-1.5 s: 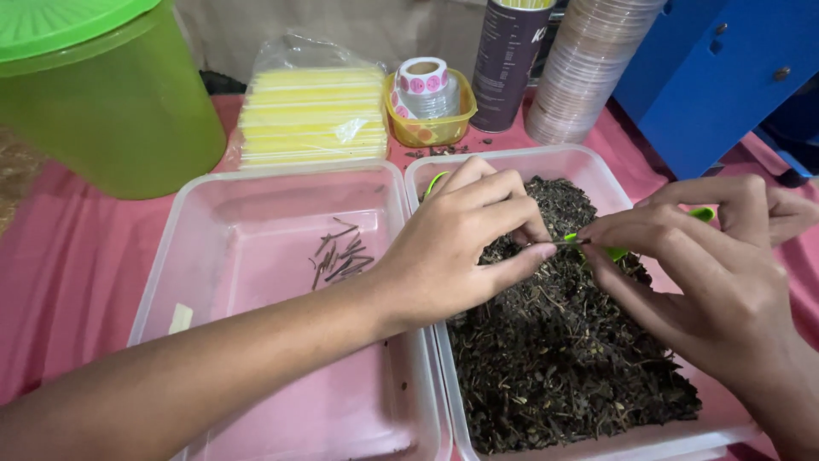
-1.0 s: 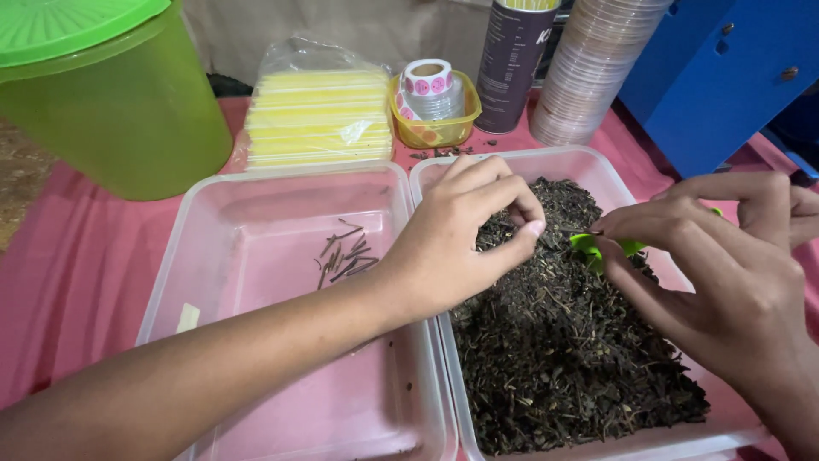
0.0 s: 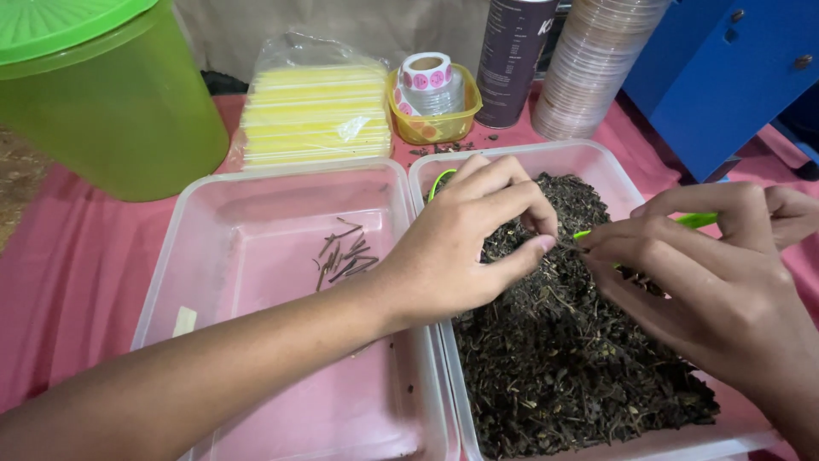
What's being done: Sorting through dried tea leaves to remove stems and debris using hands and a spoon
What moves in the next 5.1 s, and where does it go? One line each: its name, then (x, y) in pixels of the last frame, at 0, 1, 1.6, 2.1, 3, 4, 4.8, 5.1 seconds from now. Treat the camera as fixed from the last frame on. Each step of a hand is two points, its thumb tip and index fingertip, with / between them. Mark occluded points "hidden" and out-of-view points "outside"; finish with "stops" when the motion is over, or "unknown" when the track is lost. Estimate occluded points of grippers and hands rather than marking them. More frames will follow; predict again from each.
thin brown tea stem: (571, 246) (567, 252) (572, 258) (575, 258) (568, 263) hidden hidden (552, 235)
left hand: (554, 240)/(547, 237) (559, 250)/(547, 246) (542, 225)/(536, 227) (544, 231)/(538, 231) (551, 272)/(543, 254) (591, 280)/(576, 264) (554, 245)/(545, 238) (548, 241)/(543, 235)
right hand: (589, 263)/(593, 259) (602, 285)/(591, 274) (589, 269)/(592, 253) (587, 268)/(590, 256) (596, 281)/(590, 278) (596, 267)/(636, 295) (616, 239)/(631, 206) (641, 237)/(667, 207)

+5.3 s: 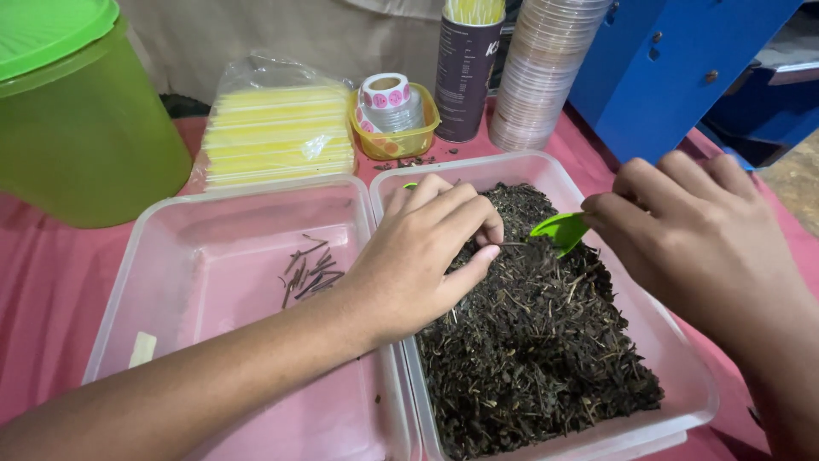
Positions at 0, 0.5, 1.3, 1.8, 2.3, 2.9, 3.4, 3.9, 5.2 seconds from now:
green plastic spoon: (576, 225) (573, 222) (567, 241) (567, 241) (567, 241) (562, 231) (549, 228) (542, 215) (586, 262)
thin brown tea stem: (509, 243) (507, 232) (493, 232) (486, 231) (488, 231) (499, 238) (495, 234) (485, 225) hidden
left hand: (495, 251)/(493, 244) (493, 242)/(501, 232) (485, 242)/(489, 232) (477, 242)/(480, 233) (480, 242)/(483, 233) (487, 245)/(491, 236) (485, 240)/(489, 235) (473, 223)/(469, 230) (469, 223)/(462, 233)
right hand: (590, 210)/(608, 216) (586, 217)/(602, 216) (579, 302)/(548, 350) unknown

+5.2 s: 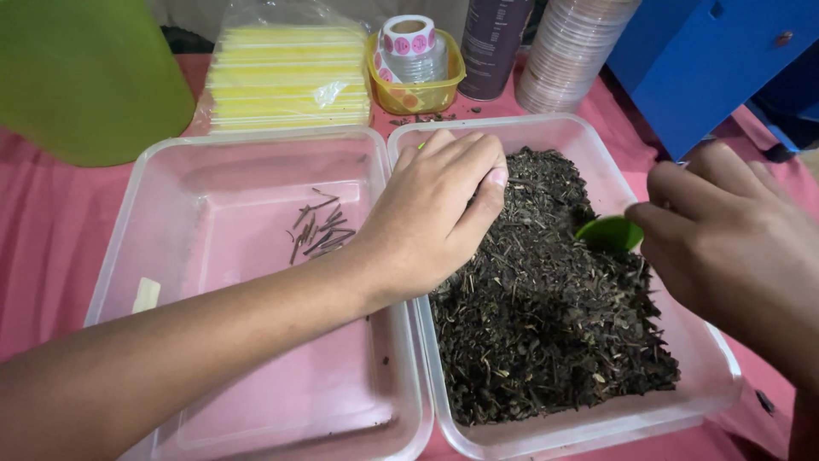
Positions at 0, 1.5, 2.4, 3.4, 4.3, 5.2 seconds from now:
green plastic spoon: (621, 232) (593, 248) (633, 220) (624, 291) (657, 264) (585, 243)
left hand: (504, 179)/(493, 189) (490, 167)/(476, 184) (492, 164)/(481, 183) (495, 167)/(481, 190) stops
right hand: (637, 219)/(657, 232) (616, 254)/(596, 244) (687, 189)/(663, 191) (624, 285)/(620, 279) (676, 210)/(673, 229) (586, 237)/(589, 231)

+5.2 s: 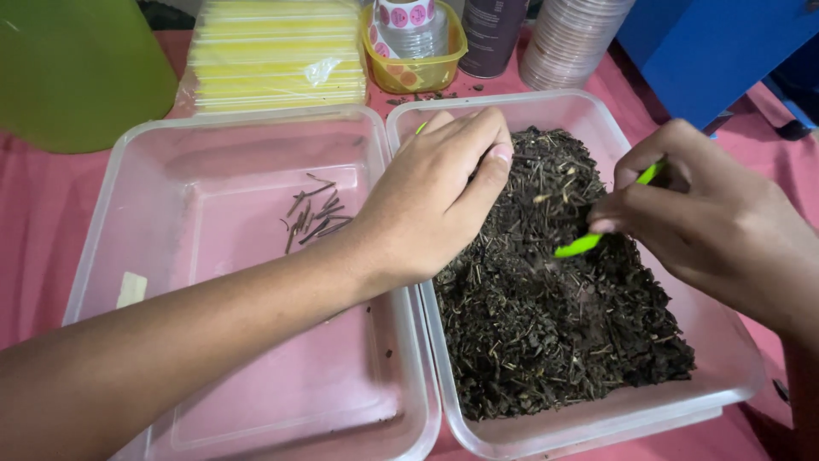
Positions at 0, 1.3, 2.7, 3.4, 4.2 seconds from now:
green plastic spoon: (601, 228) hidden (640, 310) (571, 275) (591, 375)

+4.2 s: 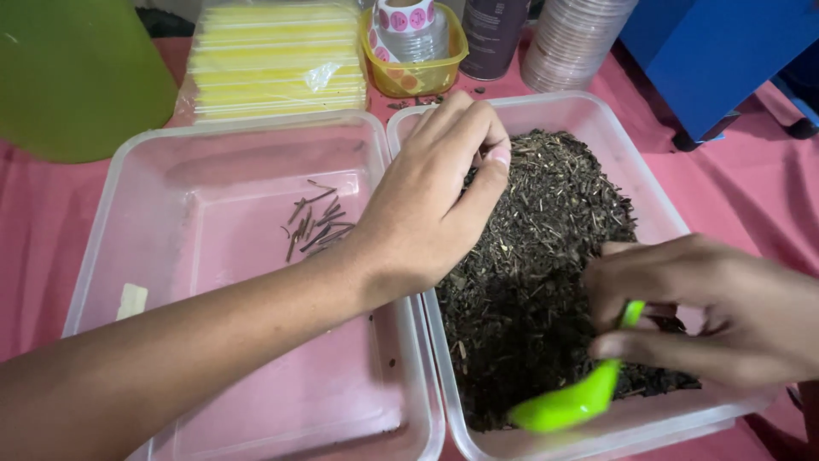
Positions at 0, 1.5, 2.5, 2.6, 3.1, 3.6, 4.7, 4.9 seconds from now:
green plastic spoon: (598, 382) (655, 346) (624, 322) (607, 294) (694, 251) (673, 273) (669, 134) (617, 143)
left hand: (502, 154)/(494, 169) (507, 157)/(501, 173) (508, 157)/(501, 176) (509, 156)/(500, 175) (514, 160)/(503, 175) (517, 169)/(509, 179) (522, 178)/(515, 180) (533, 187)/(523, 186)
right hand: (597, 345)/(618, 354) (652, 345)/(685, 326) (630, 332)/(622, 302) (625, 304)/(617, 274) (715, 203)/(706, 218) (668, 262)/(656, 253) (718, 113)/(698, 101) (666, 130)/(647, 119)

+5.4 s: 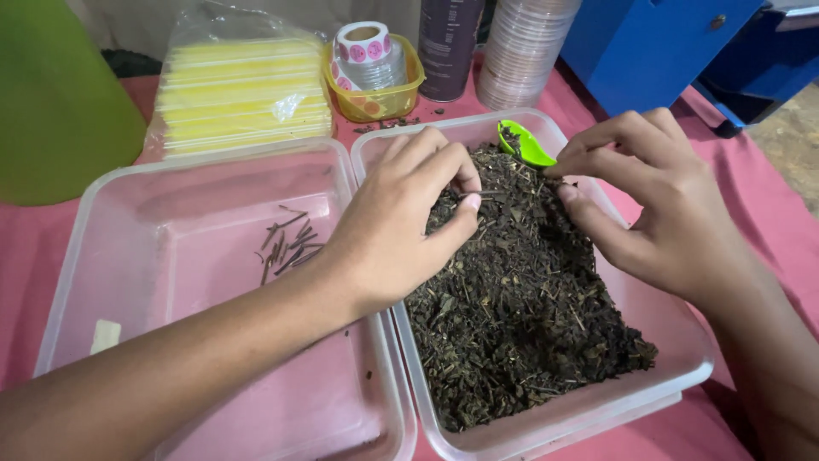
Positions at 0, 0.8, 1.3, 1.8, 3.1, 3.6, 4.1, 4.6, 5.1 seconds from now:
green plastic spoon: (543, 156) (543, 156) (543, 156) (543, 156) (565, 159) (581, 148) (596, 133) (596, 224) (570, 247)
left hand: (491, 210)/(479, 202) (497, 221)/(485, 195) (293, 289)/(285, 263) (278, 322)/(276, 317) (497, 173)/(496, 167) (468, 142)/(476, 151) (491, 188)/(485, 190) (518, 221)/(499, 212) (518, 216)/(500, 213)
right hand: (555, 186)/(546, 177) (517, 230)/(515, 220) (322, 266)/(333, 249) (334, 292)/(322, 297) (611, 175)/(606, 169) (610, 153)/(622, 172) (639, 145)/(623, 137) (613, 213)/(631, 231) (574, 257)/(589, 259)

